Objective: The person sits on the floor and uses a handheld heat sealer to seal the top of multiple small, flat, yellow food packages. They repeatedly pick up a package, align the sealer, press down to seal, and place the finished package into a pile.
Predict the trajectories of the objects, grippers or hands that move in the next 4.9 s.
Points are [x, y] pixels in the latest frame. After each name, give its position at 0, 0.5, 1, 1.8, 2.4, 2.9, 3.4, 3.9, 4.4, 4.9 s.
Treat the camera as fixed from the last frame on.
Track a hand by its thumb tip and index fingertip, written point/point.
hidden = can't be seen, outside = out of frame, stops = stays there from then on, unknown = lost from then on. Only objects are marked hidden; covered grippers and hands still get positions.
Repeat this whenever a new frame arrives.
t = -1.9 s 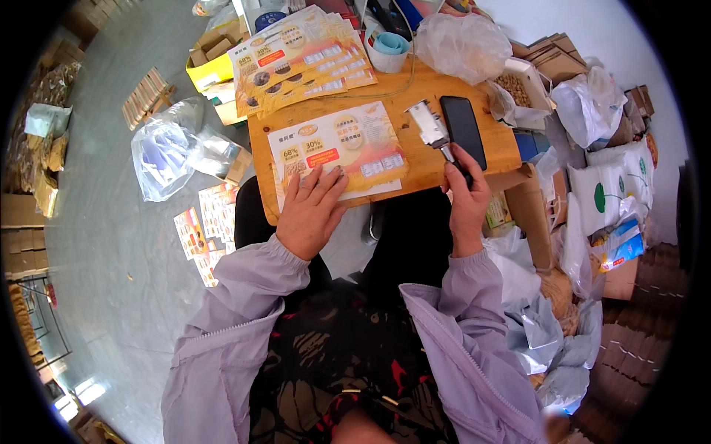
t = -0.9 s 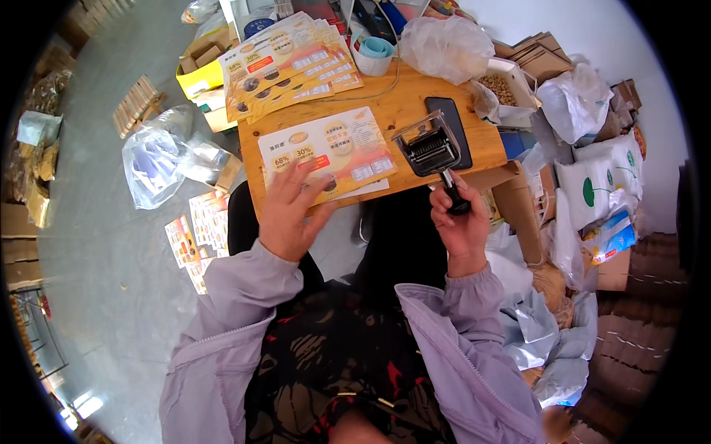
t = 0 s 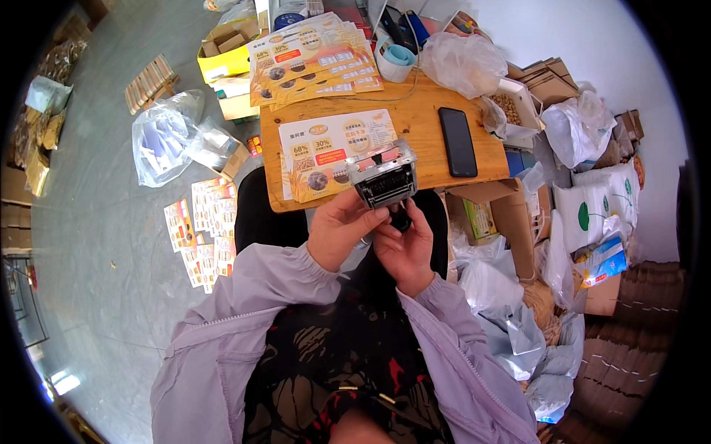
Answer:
metal hand stamp with black handle: [386, 181] [423, 117] [359, 115] [345, 117] [344, 120] [346, 127] [345, 126] [406, 114] [467, 125] [434, 125]
yellow and white printed food label: [336, 155] [336, 155] [336, 155] [336, 155] [336, 155] [336, 155] [336, 155] [344, 167] [323, 53] [300, 55]
yellow and white printed food label: hidden hidden hidden hidden hidden hidden hidden [328, 116] [328, 116] [356, 172]
left hand: [381, 213]/[387, 193] [343, 196]/[347, 164] [334, 199]/[343, 173] [335, 199]/[341, 175] [333, 198]/[341, 173] [332, 203]/[342, 177] [334, 200]/[343, 174] [328, 212]/[340, 187] [250, 99]/[260, 75] [337, 194]/[356, 169]
right hand: [409, 202]/[396, 196] [466, 144]/[462, 144] [370, 89]/[382, 88] [349, 88]/[352, 78] [333, 88]/[351, 77] [309, 84]/[317, 70] [319, 85]/[328, 74] [403, 54]/[418, 53] [489, 70]/[500, 77] [448, 71]/[460, 74]

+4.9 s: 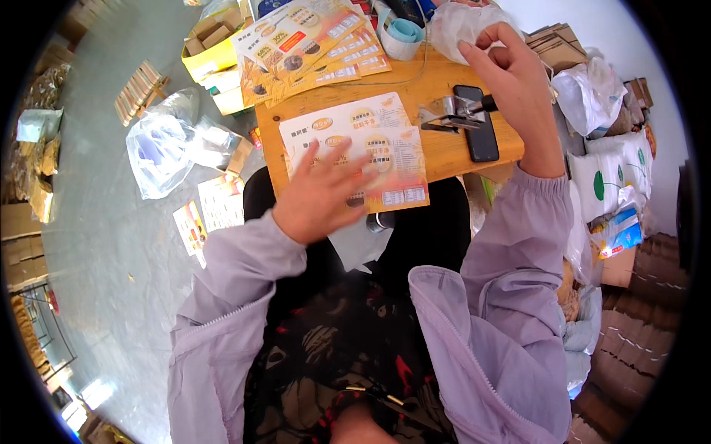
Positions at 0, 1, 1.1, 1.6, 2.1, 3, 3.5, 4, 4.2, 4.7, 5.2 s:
metal hand stamp with black handle: [453, 112] [346, 119] [345, 120] [343, 127] [344, 126] [488, 108] [433, 113] [382, 98] [377, 100] [364, 98] [342, 111]
yellow and white printed food label: [369, 170] [295, 47] stops
right hand: [465, 49]/[478, 52] [320, 65]/[329, 54] [318, 68]/[327, 57] [313, 84]/[320, 78] [316, 85]/[324, 76] [515, 52]/[528, 67] [437, 52]/[457, 63] [368, 38]/[394, 45] [362, 44]/[384, 47] [344, 43]/[368, 45] [315, 60]/[331, 58]

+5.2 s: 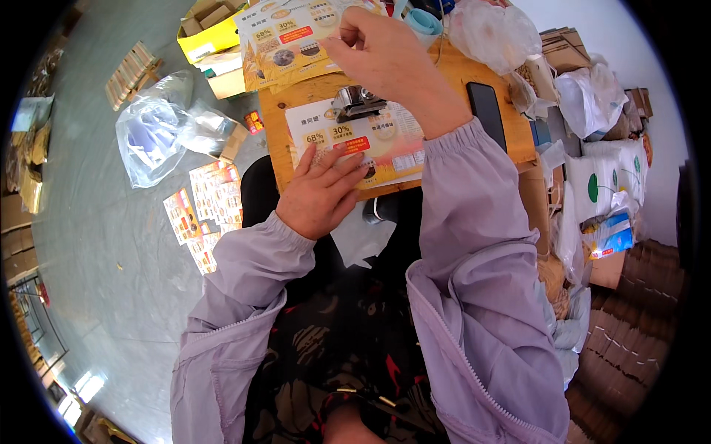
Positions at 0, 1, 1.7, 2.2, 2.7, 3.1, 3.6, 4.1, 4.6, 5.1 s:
metal hand stamp with black handle: [359, 102] [354, 111] [441, 87] [511, 130] [515, 129] [512, 120] [487, 116] [397, 100] [373, 102] [367, 109]
yellow and white printed food label: [359, 142] [359, 142] [365, 151] [368, 101] [383, 150] [380, 141] outside [305, 14] stops
right hand: [334, 44]/[350, 43] [325, 67]/[335, 62] [441, 21]/[460, 26] [522, 71]/[538, 81] [529, 76]/[542, 89] [525, 65]/[539, 76] [490, 57]/[506, 65] [382, 34]/[403, 37] [351, 43]/[364, 43] [347, 62]/[352, 62]

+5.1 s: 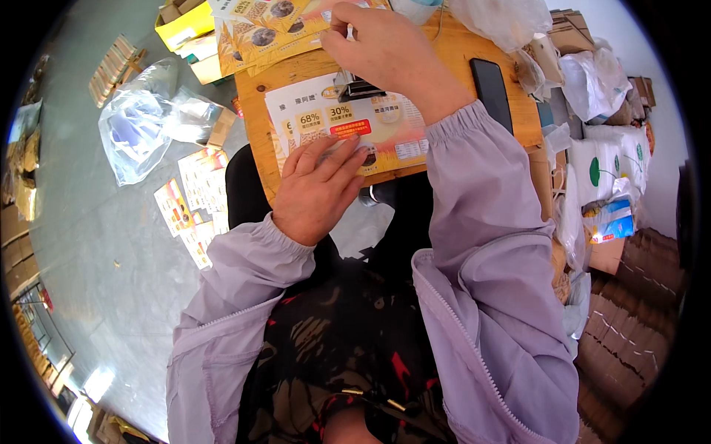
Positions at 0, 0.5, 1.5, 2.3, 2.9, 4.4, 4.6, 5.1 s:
metal hand stamp with black handle: [358, 88] [358, 87] [561, 111] [372, 78] [344, 83] [523, 87] [530, 94] [474, 97]
yellow and white printed food label: [358, 125] [358, 125] outside [308, 7] [308, 7] [308, 7] [308, 7] hidden
yellow and white printed food label: [276, 114] [276, 114] [276, 114] [276, 114] [276, 114] [371, 116] [361, 36] outside
left hand: [355, 182]/[363, 152] [355, 181]/[363, 152] outside [341, 179]/[352, 155] [341, 181]/[351, 157] [299, 163]/[304, 149] [254, 77]/[251, 59] [340, 143]/[352, 111]
right hand: [332, 36]/[339, 36] [329, 37]/[345, 34] [592, 59]/[591, 72] [346, 2]/[373, 10] [309, 26]/[326, 28] [555, 24]/[557, 41] [564, 33]/[567, 54] [479, 21]/[498, 43]

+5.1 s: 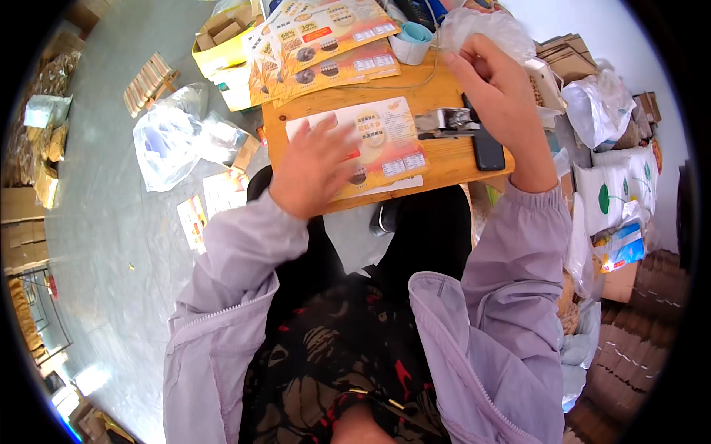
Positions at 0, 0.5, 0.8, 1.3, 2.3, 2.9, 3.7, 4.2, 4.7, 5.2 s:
metal hand stamp with black handle: [449, 121] [358, 114] [351, 113] [348, 123] [492, 106] [475, 130] [351, 112] [351, 118] [359, 99] [471, 104]
yellow and white printed food label: [360, 148] [360, 148] [360, 148] [360, 148] [356, 137] [314, 17] stops
left hand: [345, 167]/[355, 139] [344, 201]/[356, 175] [344, 201]/[355, 176] [345, 203]/[355, 178] [324, 180]/[327, 166] [329, 96]/[335, 64] [344, 202]/[359, 181] [343, 207]/[360, 185] [346, 202]/[358, 180] [325, 207]/[334, 187]
right hand: [448, 56]/[467, 72] [333, 54]/[351, 57] [320, 61]/[335, 63] [321, 82]/[333, 84] [523, 42]/[529, 63] [486, 71]/[502, 90] [323, 60]/[339, 66] [313, 76]/[325, 73] [329, 32]/[349, 40] [498, 31]/[499, 49]

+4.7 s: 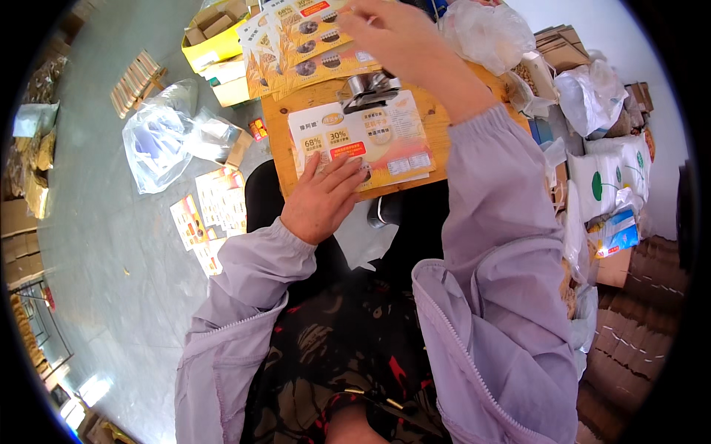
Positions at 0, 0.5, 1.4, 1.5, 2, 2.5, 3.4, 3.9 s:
metal hand stamp with black handle: [369, 91] [484, 99] [403, 110] [380, 108] [359, 107] [354, 112] [495, 105] [496, 133]
yellow and white printed food label: [360, 144] [364, 157] [331, 17] [331, 17] [331, 17] [331, 17] [331, 17] hidden
yellow and white printed food label: hidden [359, 147] [359, 147] [359, 147] [359, 147] [359, 147] [366, 159] [340, 4]
left hand: [353, 196]/[364, 173] [332, 202]/[342, 181] [344, 196]/[361, 172] [339, 195]/[359, 172] [339, 193]/[358, 173] [347, 203]/[361, 180] [327, 205]/[341, 185] [308, 28]/[316, 12]
right hand: [339, 23]/[358, 31] [512, 30]/[511, 46] [395, 38]/[406, 49] [364, 42]/[376, 51] [331, 51]/[344, 58] [327, 67]/[337, 70] [522, 42]/[524, 61] [510, 69]/[522, 90]

